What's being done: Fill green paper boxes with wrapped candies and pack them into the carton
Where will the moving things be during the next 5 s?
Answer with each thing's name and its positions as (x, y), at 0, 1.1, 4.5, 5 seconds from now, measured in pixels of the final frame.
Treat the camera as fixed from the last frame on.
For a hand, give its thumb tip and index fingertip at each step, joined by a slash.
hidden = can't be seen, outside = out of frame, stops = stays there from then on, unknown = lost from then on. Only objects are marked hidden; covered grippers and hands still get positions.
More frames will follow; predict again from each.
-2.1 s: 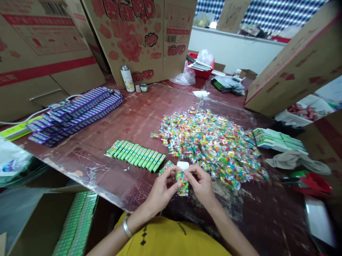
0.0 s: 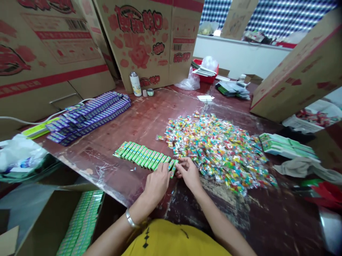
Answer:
stack of flat green boxes: (286, 148) (286, 148) (279, 142) (271, 142)
left hand: (168, 171)/(167, 167) (133, 150)/(127, 151) unknown
right hand: (177, 164)/(180, 160) (163, 165)/(168, 163) (267, 134)/(280, 135) (262, 139)/(278, 137)

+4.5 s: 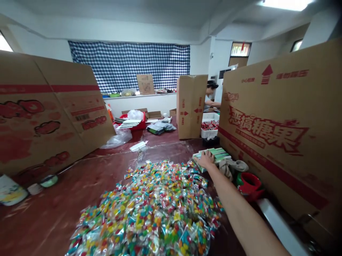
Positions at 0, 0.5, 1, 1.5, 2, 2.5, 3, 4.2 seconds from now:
stack of flat green boxes: (205, 159) (202, 164) (200, 198) outside outside outside outside outside
white paper band: hidden hidden (196, 209) outside outside outside stops
right hand: (195, 158)/(203, 152) (194, 165)/(203, 156) (206, 195)/(191, 191) outside outside outside outside unknown

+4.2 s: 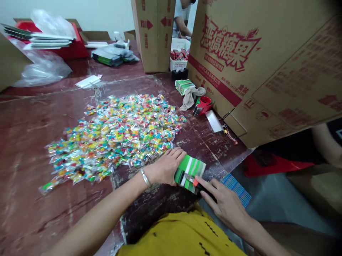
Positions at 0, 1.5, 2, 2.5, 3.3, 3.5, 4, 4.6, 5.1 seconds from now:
stack of flat green boxes: (190, 174) (186, 169) (186, 168) (187, 170) (184, 168) (187, 171) (188, 172) (191, 171) (191, 171)
orange and black utility knife: (202, 186) (198, 183) (211, 192) (233, 176) (213, 150) (213, 150) (213, 150) (210, 146) (217, 151)
white paper band: (186, 173) (186, 173) (186, 173) (186, 173) (187, 166) (185, 173) (186, 171) (187, 175) (187, 175)
left hand: (178, 185)/(189, 155) (183, 191)/(190, 182) (181, 190)/(190, 182) (181, 189)/(190, 182) (182, 190)/(189, 184) (184, 191)/(188, 163) (183, 183)/(191, 155) stops
right hand: (203, 193)/(197, 177) (196, 185)/(189, 169) (199, 176)/(191, 167) (216, 162)/(207, 156) (188, 172)/(189, 167) (189, 171)/(187, 168) (194, 161)/(195, 166) (209, 137)/(205, 136) (218, 154)/(217, 148)

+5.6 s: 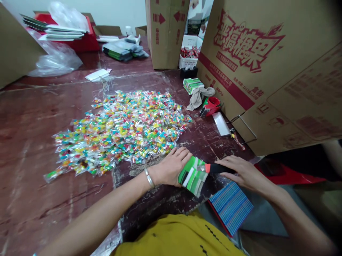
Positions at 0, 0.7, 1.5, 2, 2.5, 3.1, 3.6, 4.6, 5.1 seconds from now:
stack of flat green boxes: (193, 176) (192, 175) (193, 176) (194, 175) (193, 175) (191, 172) (190, 182) (191, 187) (132, 178)
half stack of flat green boxes: hidden hidden hidden hidden hidden hidden (193, 162) (186, 159) (200, 162)
orange and black utility knife: (216, 169) (216, 169) (216, 168) (221, 153) stops
white paper band: (189, 176) (189, 176) (189, 176) (189, 176) (189, 176) (189, 176) (189, 176) (168, 168) (155, 162)
left hand: (186, 186)/(195, 156) (185, 186)/(195, 156) (186, 186)/(194, 156) (186, 187)/(194, 156) (183, 191)/(198, 167) (183, 187)/(195, 178) (185, 189)/(193, 181) (192, 185)/(194, 179) (137, 193)/(127, 177)
right hand: (222, 174)/(214, 164) (222, 174)/(216, 165) (218, 172)/(214, 163) (223, 157)/(223, 149) (203, 179)/(200, 161) (204, 177)/(200, 160) (205, 175)/(201, 160) (190, 167)/(193, 156) (198, 164)/(202, 155)

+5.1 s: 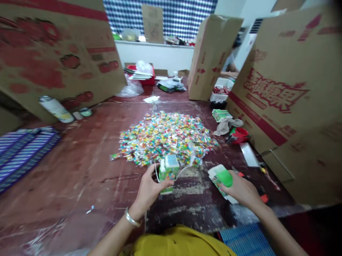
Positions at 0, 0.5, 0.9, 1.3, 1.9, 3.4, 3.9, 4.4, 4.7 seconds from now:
stack of flat green boxes: (169, 171) (164, 183) (170, 163) (177, 163) (193, 175) (167, 194) (167, 194) (167, 194) (180, 190)
half stack of flat green boxes: (223, 181) (211, 191) (191, 207) (186, 201) (210, 191) hidden hidden (203, 197) (202, 198)
white paper band: (187, 164) (178, 176) (181, 162) (191, 167) (201, 147) hidden hidden hidden hidden
left hand: (172, 181)/(166, 168) (157, 180)/(166, 174) (173, 168)/(170, 159) (183, 172)/(178, 162) (201, 166)/(203, 159) unknown

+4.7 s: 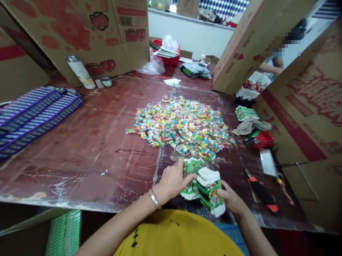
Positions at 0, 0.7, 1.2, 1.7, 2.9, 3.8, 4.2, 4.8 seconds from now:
stack of flat green boxes: (191, 178) (189, 174) (178, 174) (167, 181) (178, 181) (177, 178) (178, 179) (180, 178)
half stack of flat green boxes: (211, 191) (205, 194) (200, 184) (188, 177) (196, 172) (192, 173) (193, 173) (206, 170)
left hand: (196, 176)/(185, 168) (183, 177)/(185, 161) (173, 177)/(176, 171) (160, 175)/(159, 181) (173, 175)/(168, 161) (187, 182)/(171, 154) (186, 181)/(172, 154) (183, 180)/(173, 154)
right hand: (218, 191)/(211, 180) (209, 196)/(201, 172) (204, 183)/(197, 167) (192, 171)/(184, 172) (195, 170)/(201, 165) (192, 172)/(197, 165) (192, 171)/(195, 165) (208, 179)/(202, 161)

